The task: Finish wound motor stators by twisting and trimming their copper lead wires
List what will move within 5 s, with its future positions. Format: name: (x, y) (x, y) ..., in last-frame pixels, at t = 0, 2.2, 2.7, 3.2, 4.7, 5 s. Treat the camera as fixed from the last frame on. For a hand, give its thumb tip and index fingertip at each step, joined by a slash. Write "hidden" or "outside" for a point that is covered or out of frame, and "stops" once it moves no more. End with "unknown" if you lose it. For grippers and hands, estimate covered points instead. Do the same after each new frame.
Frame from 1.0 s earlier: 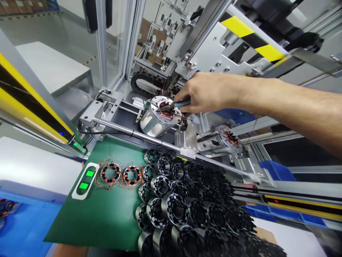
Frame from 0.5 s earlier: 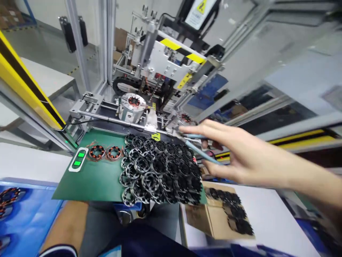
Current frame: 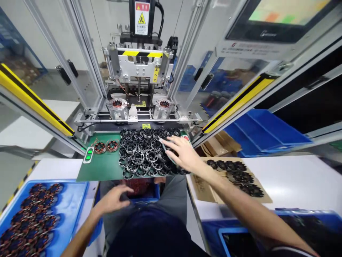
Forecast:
light-blue-handled wire cutters: (165, 146) (158, 153) stops
copper-wound stator: (118, 104) hidden hidden (98, 160) stops
unwound steel stator core: hidden (211, 162) (211, 162) (219, 166) (148, 156) (142, 147)
unwound steel stator core: hidden (221, 163) (221, 163) (227, 164) (132, 173) (127, 166)
right hand: (166, 150)/(161, 141) (147, 223)/(138, 207) (219, 166)/(223, 165) (214, 165)/(216, 170) (146, 149)/(142, 158) (141, 148)/(134, 144)

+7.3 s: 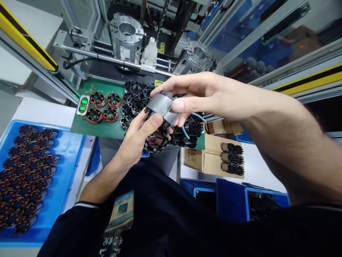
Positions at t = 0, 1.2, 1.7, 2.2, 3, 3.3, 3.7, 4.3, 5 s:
unwound steel stator core: (172, 112) (210, 44) (207, 48) (203, 52) (198, 54) stops
unwound steel stator core: (158, 108) (127, 117) (118, 119) (112, 119) (120, 137) (108, 121) (129, 22) (126, 25) hidden
left hand: (166, 117)/(168, 116) (114, 106)/(132, 106) (112, 107)/(139, 107) (105, 113)/(129, 102) (112, 120)/(123, 111) (106, 121)/(104, 109) (78, 117)/(73, 114) (82, 117)/(76, 116) (80, 120)/(78, 117)
right hand: (169, 111)/(150, 102) (198, 58)/(204, 40) unknown

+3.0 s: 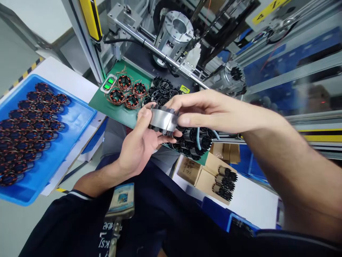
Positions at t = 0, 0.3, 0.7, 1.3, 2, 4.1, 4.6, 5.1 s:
copper-wound stator: (116, 96) (116, 96) (116, 96) (116, 96) (116, 96) hidden hidden (110, 121)
unwound steel stator core: (164, 120) (152, 101) (188, 14) (183, 17) hidden hidden hidden (183, 16)
left hand: (152, 102)/(158, 98) (141, 102)/(136, 91) (102, 91)/(96, 86) (105, 92)/(99, 89) (103, 94)/(99, 91) unknown
right hand: (177, 126)/(170, 126) (163, 111)/(160, 95) (175, 33)/(185, 5) (174, 36)/(179, 16) outside (219, 37)/(214, 50) (246, 26)/(237, 39) (223, 149)/(216, 143)

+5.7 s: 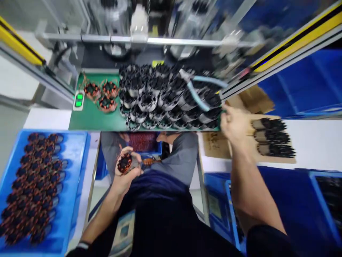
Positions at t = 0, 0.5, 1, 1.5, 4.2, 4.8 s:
copper-wound stator: (126, 163) (143, 167) (146, 168) hidden (150, 175) (152, 177)
left hand: (138, 170)/(130, 153) (160, 182)/(149, 150) (161, 178)/(151, 160) unknown
right hand: (222, 112)/(217, 107) (161, 173)/(153, 167) (174, 182)/(171, 181) (166, 173)/(162, 167) (173, 180)/(167, 175) (170, 163)/(160, 152)

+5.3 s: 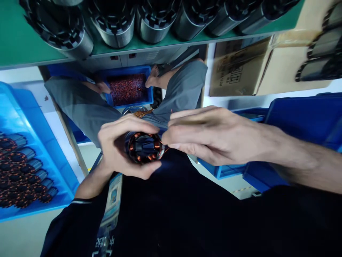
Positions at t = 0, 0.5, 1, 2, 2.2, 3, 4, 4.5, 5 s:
copper-wound stator: (145, 148) (159, 146) (141, 148) (109, 152) (82, 145) outside outside stops
copper-wound stator: outside outside outside outside outside (89, 170) (112, 127) (123, 128) (126, 130)
left hand: (168, 157)/(156, 132) (169, 156)/(166, 132) (161, 146)/(177, 144) (122, 161)/(120, 145) (67, 143)/(84, 137) (1, 23)/outside (152, 152)/(121, 104) (163, 157)/(135, 115) (148, 150)/(119, 111)
right hand: (168, 146)/(166, 152) (167, 143)/(181, 149) (181, 154)/(179, 152) (163, 132)/(186, 139) (32, 100)/(45, 98) (72, 213)/(84, 193) (149, 130)/(109, 95) (205, 156)/(171, 159) (149, 145)/(150, 129)

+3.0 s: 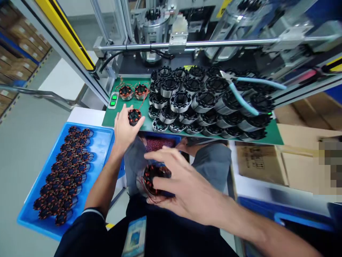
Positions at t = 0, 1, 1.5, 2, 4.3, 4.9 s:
copper-wound stator: (157, 180) (169, 163) (176, 166) (174, 169) (176, 173) (181, 170)
left hand: (142, 118)/(134, 109) (190, 189)/(177, 154) (200, 191)/(182, 162) (187, 187)/(171, 158) (188, 192)/(177, 164) (203, 180)/(188, 163)
right hand: (147, 197)/(152, 191) (189, 174)/(186, 151) (223, 186)/(205, 189) (190, 182)/(189, 174) (201, 171)/(200, 172) (202, 170)/(207, 178)

